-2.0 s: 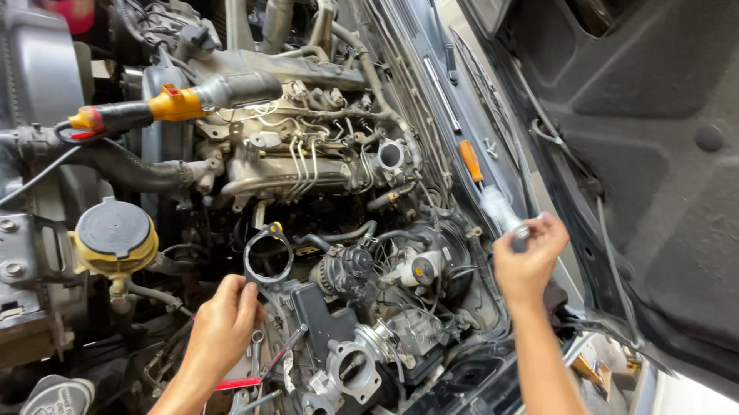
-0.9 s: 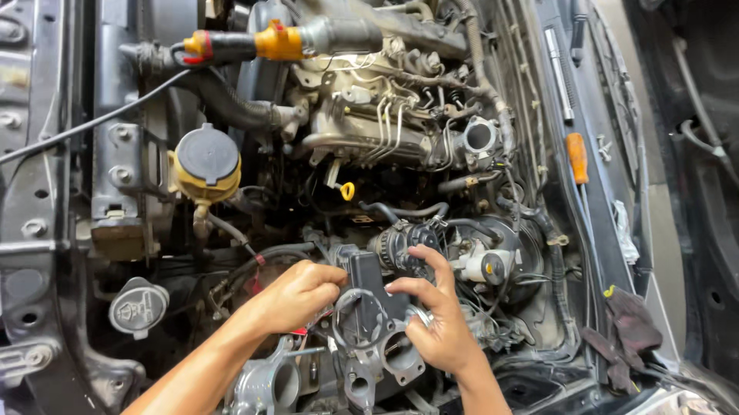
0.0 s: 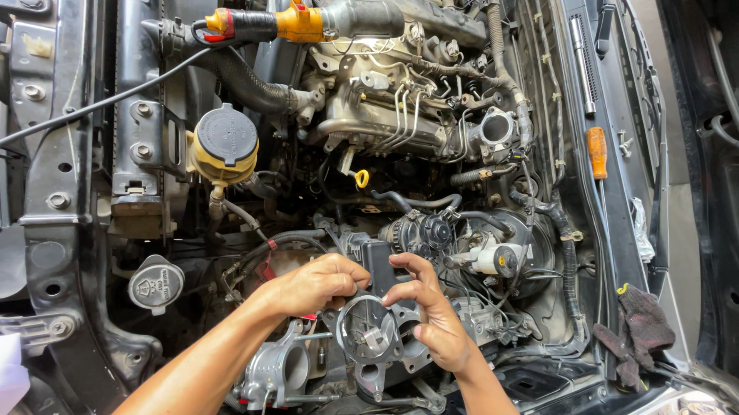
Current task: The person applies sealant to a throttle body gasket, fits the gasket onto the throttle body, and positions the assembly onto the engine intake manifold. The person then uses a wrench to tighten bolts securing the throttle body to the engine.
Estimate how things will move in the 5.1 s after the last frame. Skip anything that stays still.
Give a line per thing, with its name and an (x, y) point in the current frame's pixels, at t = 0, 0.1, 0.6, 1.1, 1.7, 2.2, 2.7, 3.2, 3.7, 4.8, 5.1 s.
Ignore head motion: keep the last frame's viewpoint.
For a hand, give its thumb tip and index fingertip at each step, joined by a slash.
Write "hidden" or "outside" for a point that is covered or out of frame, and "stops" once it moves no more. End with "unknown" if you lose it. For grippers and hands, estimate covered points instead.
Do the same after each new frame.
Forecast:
metal ring gasket: (366, 329) (367, 325) (373, 299) (372, 276) (375, 254) (377, 243) (380, 233) (382, 232) (387, 236) (384, 256) (386, 259)
left hand: (352, 288)/(341, 300) (352, 284)/(337, 297) (352, 266)/(342, 281) (346, 248)/(343, 264) (347, 236)/(348, 248) (349, 231)/(351, 245) (351, 227)/(355, 242) (355, 228)/(359, 242) (360, 235)/(364, 249) stops
right hand: (417, 335)/(388, 305) (419, 335)/(391, 303) (422, 323)/(398, 288) (422, 317)/(400, 278) (419, 309)/(404, 262) (417, 307)/(405, 258) (414, 305)/(405, 252) (404, 314)/(399, 252) (393, 319)/(389, 258) (427, 298)/(415, 257) (435, 304)/(415, 268)

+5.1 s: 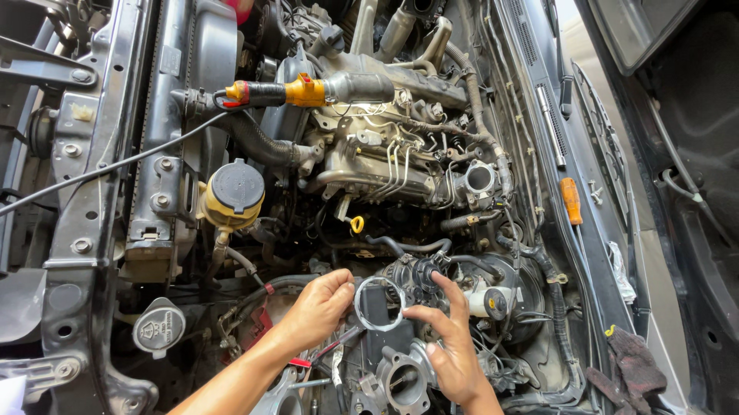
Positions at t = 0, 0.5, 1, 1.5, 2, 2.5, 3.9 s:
metal ring gasket: (380, 303) (381, 314) (376, 307) (381, 319) (384, 336) (384, 336) (376, 283)
left hand: (354, 284)/(356, 299) (360, 292)/(360, 307) (354, 285)/(355, 300) (362, 296)/(364, 311) (366, 313)/(365, 329) (363, 311)/(365, 324) (353, 273)/(361, 285)
right hand: (427, 347)/(408, 312) (417, 339)/(404, 294) (419, 342)/(403, 303) (410, 345)/(398, 299) (404, 354)/(388, 305) (405, 350)/(387, 308) (409, 354)/(393, 299)

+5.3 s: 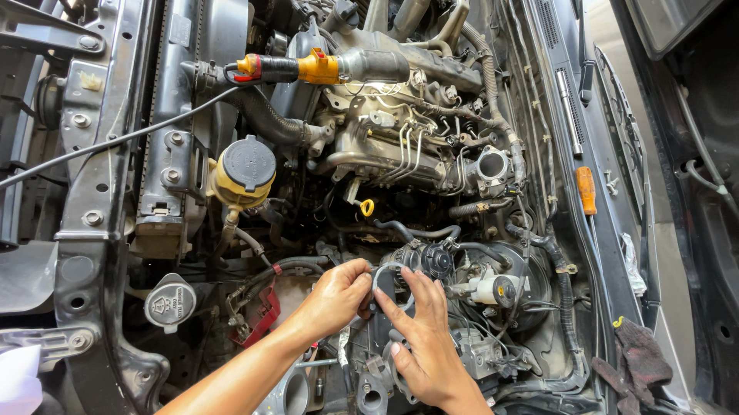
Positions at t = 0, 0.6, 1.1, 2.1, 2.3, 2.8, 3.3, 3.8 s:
metal ring gasket: (393, 287) (387, 274) (394, 291) (386, 278) (382, 285) (377, 294) (387, 278) (390, 284)
left hand: (370, 274)/(371, 290) (361, 269)/(361, 275) (375, 286)/(371, 289) (366, 277)/(361, 279) (363, 278)/(357, 281) (365, 284)/(355, 290) (362, 265)/(361, 280) (364, 268)/(366, 281)
right hand: (391, 346)/(381, 290) (408, 328)/(404, 281) (394, 337)/(387, 286) (399, 333)/(384, 293) (405, 332)/(388, 295) (403, 327)/(387, 287) (468, 290)/(443, 267) (457, 296)/(413, 290)

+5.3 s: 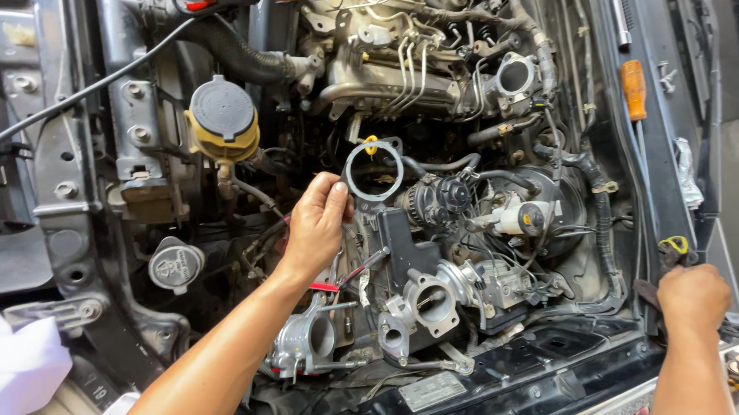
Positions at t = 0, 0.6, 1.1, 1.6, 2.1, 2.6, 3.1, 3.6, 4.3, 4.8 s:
metal ring gasket: (374, 169) (405, 189) (423, 226) (424, 280) (415, 335) (412, 341) (418, 332) (429, 317) (423, 300) (431, 284)
dark work glove with yellow cuff: (671, 263) (673, 268) (679, 287) stops
left hand: (343, 186)/(350, 196) (372, 207)/(374, 207) (386, 243)/(386, 237) (391, 271)/(390, 265) (388, 305)/(377, 304) (394, 311)/(382, 313) (406, 296)/(401, 293) (434, 284)/(426, 280) (431, 270)/(429, 265) (413, 319)/(417, 318)
right hand: (676, 265)/(698, 278) (650, 279)/(692, 276) (477, 263)/(498, 215) (476, 388)/(500, 354) (404, 384)/(445, 298) (420, 380)/(444, 324) (434, 367)/(450, 333) (454, 338)/(460, 332) (426, 332)/(462, 316) (450, 343)/(440, 334)

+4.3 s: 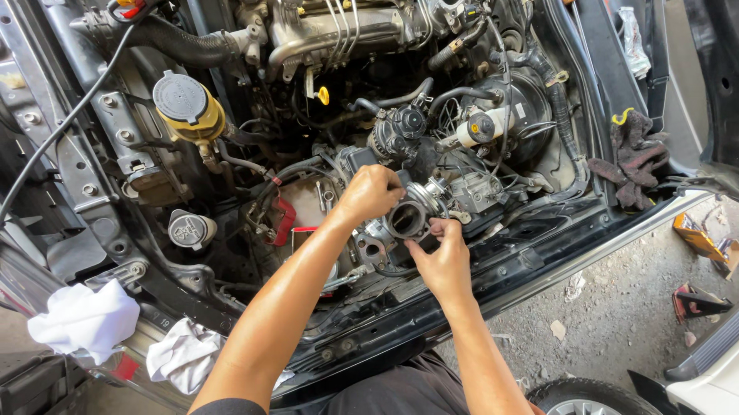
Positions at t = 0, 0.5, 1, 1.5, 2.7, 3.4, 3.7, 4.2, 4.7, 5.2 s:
metal ring gasket: (406, 219) (408, 203) (410, 223) (405, 219) stops
aluminum intake elbow with long studs: (329, 277) (329, 277) (329, 277) (329, 277) (329, 277) (318, 266) (319, 266) (319, 264) (317, 261) (317, 254)
left hand: (403, 191)/(402, 187) (393, 234)/(398, 233) (384, 249)/(383, 250) (380, 209)/(392, 194) (351, 208)/(347, 189) (316, 304)/(305, 253) (315, 305)/(301, 257) (314, 296)/(303, 252) (305, 285)/(296, 248) (320, 286)/(288, 249)
right hand: (409, 243)/(436, 223) (425, 245)/(417, 240) (436, 239)/(433, 241) (430, 234)/(426, 239) (434, 235)/(430, 233) (459, 232)/(451, 225) (448, 231)/(435, 228) (451, 232)/(420, 229) (444, 233)/(414, 237) (451, 247)/(428, 246)

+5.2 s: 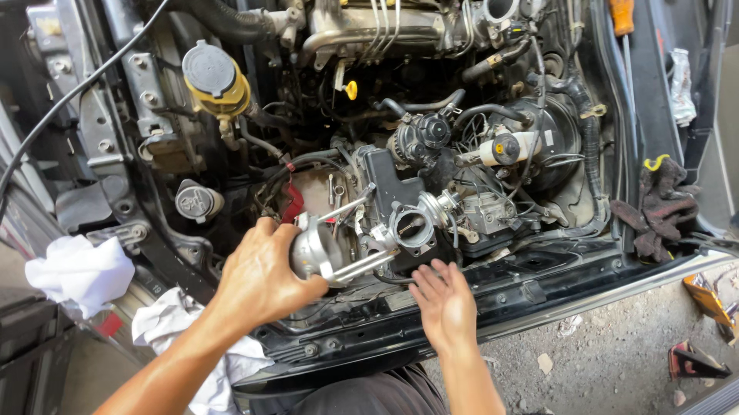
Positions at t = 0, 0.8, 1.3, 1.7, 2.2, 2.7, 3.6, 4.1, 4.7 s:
aluminum intake elbow with long studs: (319, 250) (390, 293) (400, 293) (412, 291) (427, 290) (422, 279) (439, 266) (444, 263) (445, 267)
left hand: (316, 282)/(291, 239) (400, 323)/(363, 263) (407, 335)/(371, 261) (411, 336)/(381, 261) (363, 309)/(347, 260) (372, 283)/(361, 241) (376, 273)/(366, 249) (376, 273)/(369, 249) (377, 274)/(374, 250)
right hand: (454, 265)/(432, 260) (380, 337)/(413, 291) (396, 324)/(422, 303) (401, 326)/(432, 309) (413, 329)/(464, 284) (445, 311)/(452, 267) (464, 287)/(451, 269) (472, 283)/(456, 268) (474, 288)/(459, 272)

